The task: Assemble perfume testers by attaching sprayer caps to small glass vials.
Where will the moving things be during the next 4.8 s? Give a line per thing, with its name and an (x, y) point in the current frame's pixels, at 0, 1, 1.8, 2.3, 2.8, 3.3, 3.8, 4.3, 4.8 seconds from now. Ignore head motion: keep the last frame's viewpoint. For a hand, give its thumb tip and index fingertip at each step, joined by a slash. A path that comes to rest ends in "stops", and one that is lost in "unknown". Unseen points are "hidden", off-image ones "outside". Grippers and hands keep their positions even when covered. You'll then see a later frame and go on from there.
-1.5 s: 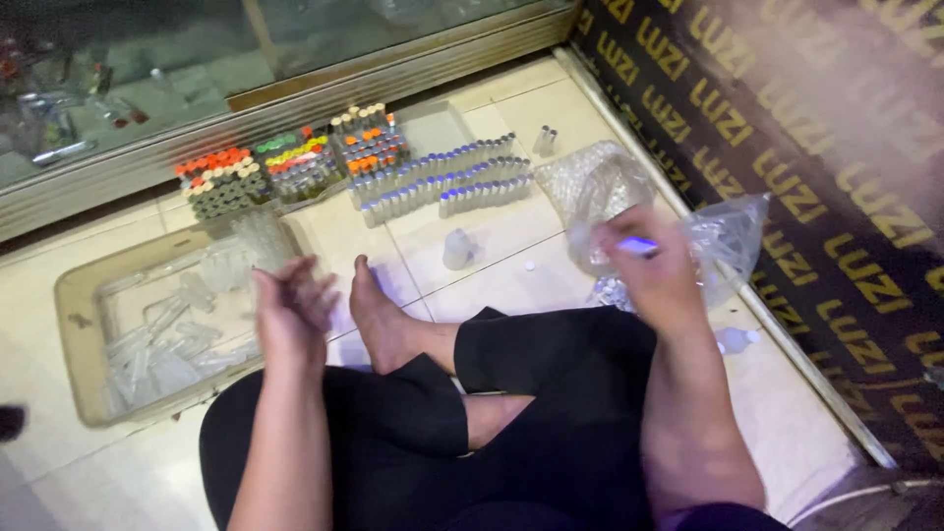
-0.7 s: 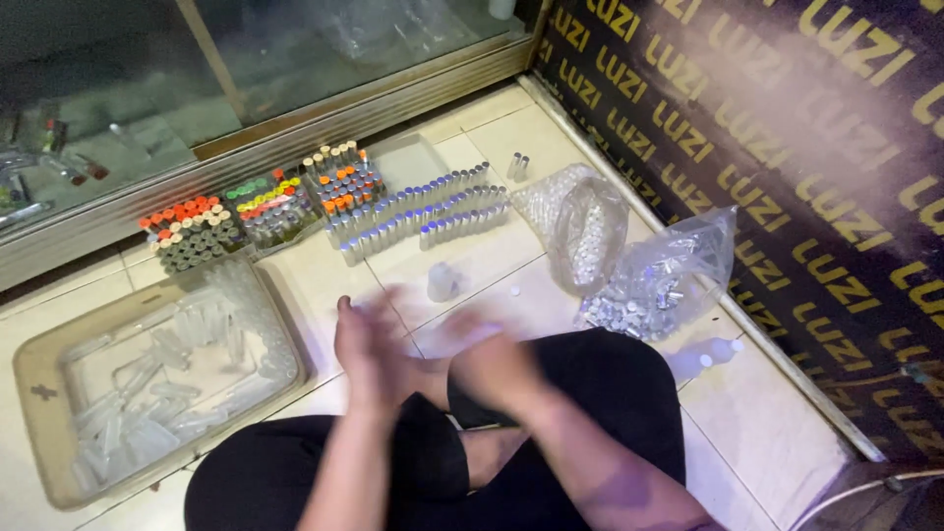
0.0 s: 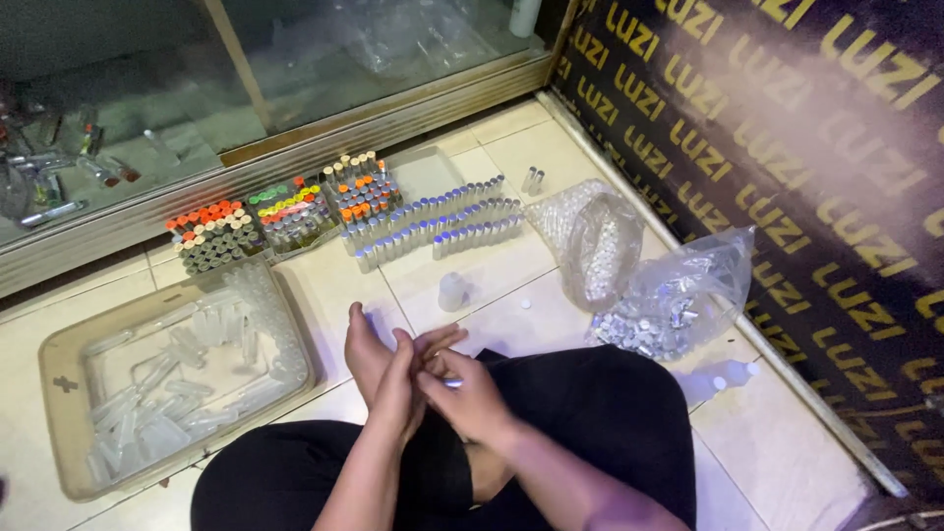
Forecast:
small glass vial: (422, 369) (454, 354) (460, 354) (457, 358) (449, 341) (447, 352) (446, 353) (449, 368) (448, 357)
silver metal cap: (453, 383) (482, 335) (480, 337) (481, 342) hidden hidden hidden hidden hidden
left hand: (403, 329)/(376, 305) (464, 360)/(453, 325) (443, 350)/(453, 368) (445, 348)/(454, 369) (438, 332)/(452, 350) (459, 358)/(456, 348) (450, 365)/(432, 361) (465, 372)/(472, 361) (461, 361)/(464, 348)
right hand: (420, 375)/(424, 382) (469, 332)/(467, 343) (476, 349)/(470, 313) (467, 339)/(464, 342) (495, 331)/(484, 334) (464, 367)/(446, 342) (457, 371)/(442, 340) (451, 358)/(445, 346) (451, 351)/(447, 339)

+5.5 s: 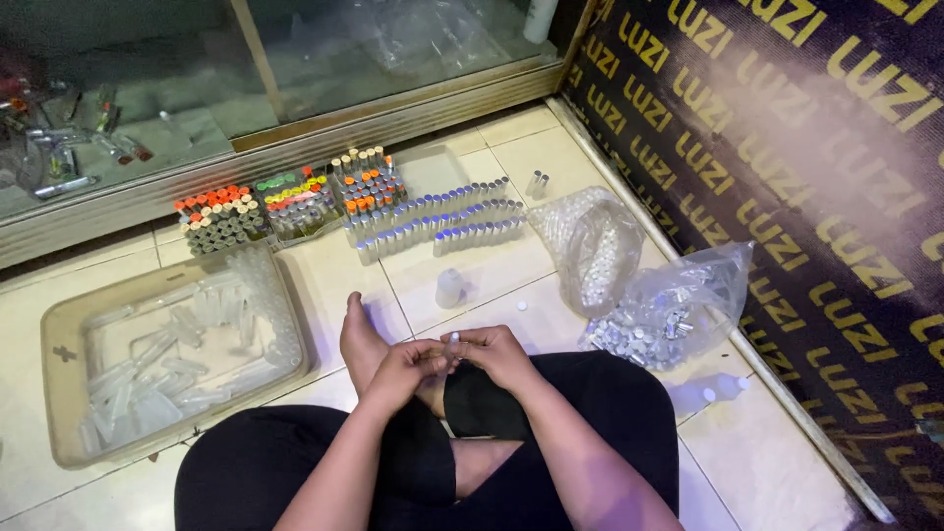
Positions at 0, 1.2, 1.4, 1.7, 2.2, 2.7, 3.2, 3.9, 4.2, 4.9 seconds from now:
left hand: (453, 363)/(458, 349) (445, 355)/(430, 346) (453, 363)/(445, 343) (460, 363)/(455, 345) (458, 357)/(456, 342) (461, 363)/(459, 351) (455, 358)/(454, 348) stops
right hand: (443, 347)/(441, 339) (475, 323)/(467, 330) (484, 327)/(474, 313) (461, 345)/(458, 329) (459, 324)/(467, 353) (470, 327)/(468, 349) (464, 346)/(461, 340) (467, 330)/(465, 343) (461, 342)/(457, 344) (458, 346)/(455, 346)

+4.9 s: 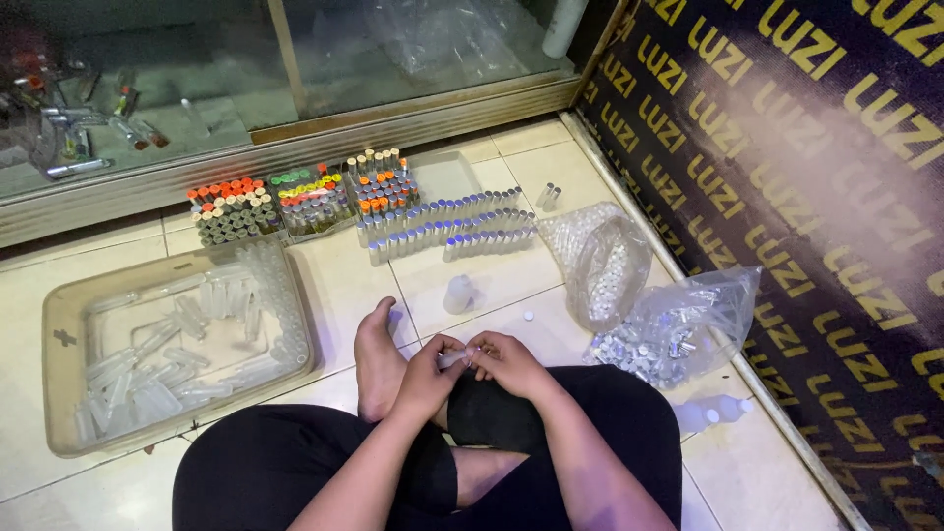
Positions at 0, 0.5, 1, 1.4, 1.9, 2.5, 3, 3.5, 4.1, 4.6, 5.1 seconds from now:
small glass vial: (454, 357) (454, 359) (455, 357) (465, 253) (441, 247) stops
silver metal cap: (474, 353) (475, 353) (477, 350) (472, 246) hidden hidden (441, 242) stops
small glass vial: hidden hidden hidden hidden hidden hidden hidden hidden (197, 384) (259, 338) (387, 322)
left hand: (470, 359)/(466, 350) (472, 360)/(465, 350) (467, 365)/(458, 344) (438, 336)/(430, 328) (438, 327)/(436, 326) (439, 330)/(435, 329) (427, 321)/(425, 316) (257, 349)/(247, 340) (222, 394)/(203, 380) (270, 347)/(257, 336) (407, 329)/(389, 326)
right hand: (469, 352)/(465, 351) (471, 354)/(467, 353) (469, 356)/(467, 346) (464, 262)/(465, 249) (444, 246)/(442, 240) (449, 253)/(442, 244) (508, 253)/(509, 247) (470, 356)/(461, 350) (457, 363)/(463, 363) (454, 361)/(459, 355) (483, 313)/(484, 301)

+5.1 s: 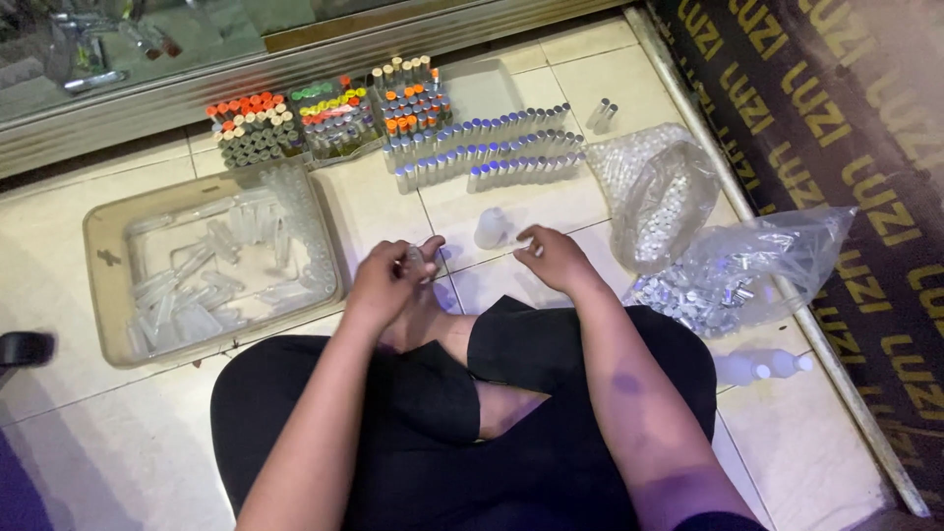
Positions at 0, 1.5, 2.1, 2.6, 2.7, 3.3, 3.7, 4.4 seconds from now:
small glass vial: (413, 260) (446, 246) stops
left hand: (434, 269)/(416, 264) (465, 242)/(458, 247) stops
right hand: (517, 253)/(520, 239) (486, 254)/(479, 210) (494, 245)/(477, 205) (496, 240)/(477, 204) stops

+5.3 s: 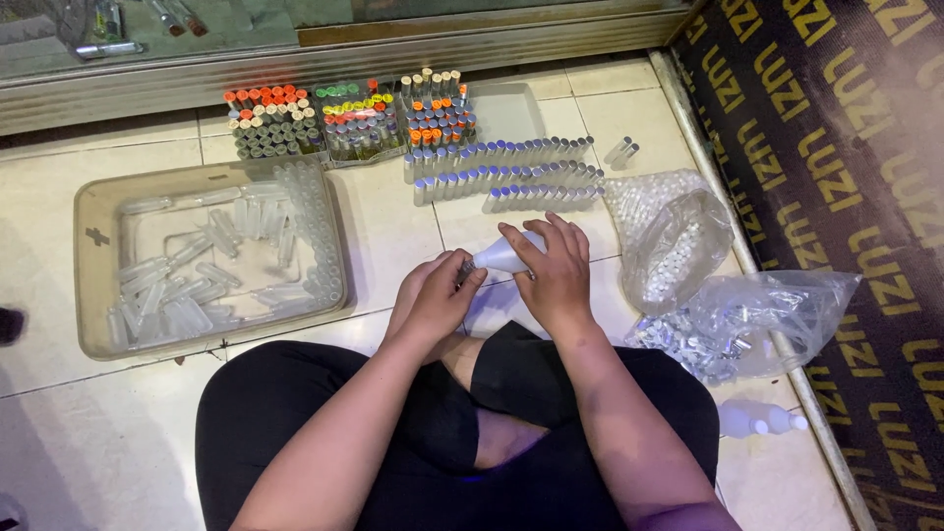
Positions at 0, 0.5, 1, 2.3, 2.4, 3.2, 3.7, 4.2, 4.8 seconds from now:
white plastic squeeze bottle: (507, 254) (507, 252) (508, 253) (508, 253) (508, 253) (509, 253) (508, 253) (504, 257) (532, 248)
right hand: (521, 268)/(501, 229) (521, 266)/(501, 229) (521, 266)/(501, 229) (522, 265)/(501, 230) (522, 266)/(502, 230) (523, 266)/(501, 230) (522, 267)/(501, 229) (512, 273)/(501, 230) (513, 263)/(532, 233)

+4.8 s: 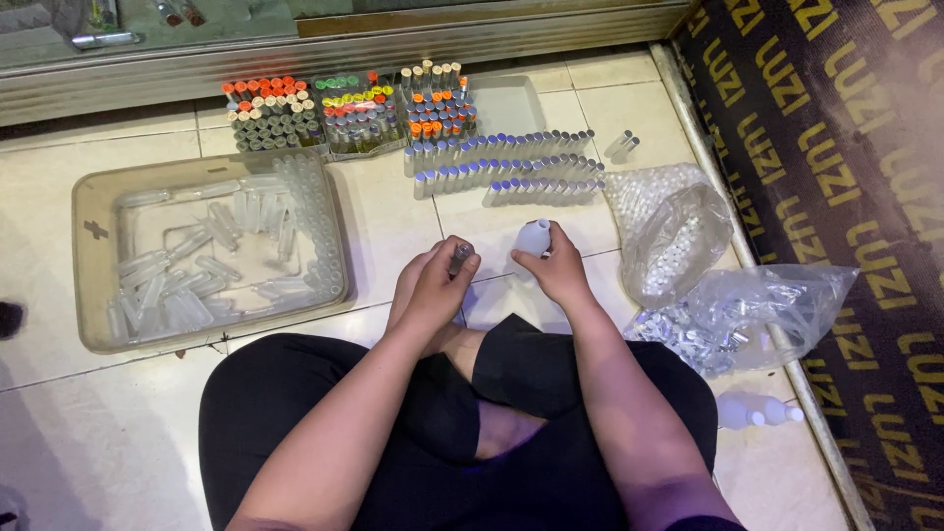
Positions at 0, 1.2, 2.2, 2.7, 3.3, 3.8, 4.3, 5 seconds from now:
small glass vial: (460, 258) (450, 267) (484, 240) (479, 240) (490, 263) (510, 289) (518, 314) (518, 323)
white sprayer insert: hidden hidden hidden hidden (629, 252) (530, 285) (530, 312) (525, 319)
left hand: (476, 255)/(473, 262) (466, 270)/(464, 269) (498, 245)/(502, 239) (493, 245)/(495, 239) (506, 271)/(507, 263) (526, 296)/(526, 289) (528, 318)/(525, 314) (525, 331)/(517, 331)
right hand: (514, 255)/(532, 226) (554, 306)/(564, 287) (646, 283)/(650, 273) (646, 275)/(651, 268) (633, 256)/(640, 238) (530, 286)/(529, 274) (532, 314)/(543, 314) (527, 320)/(540, 322)

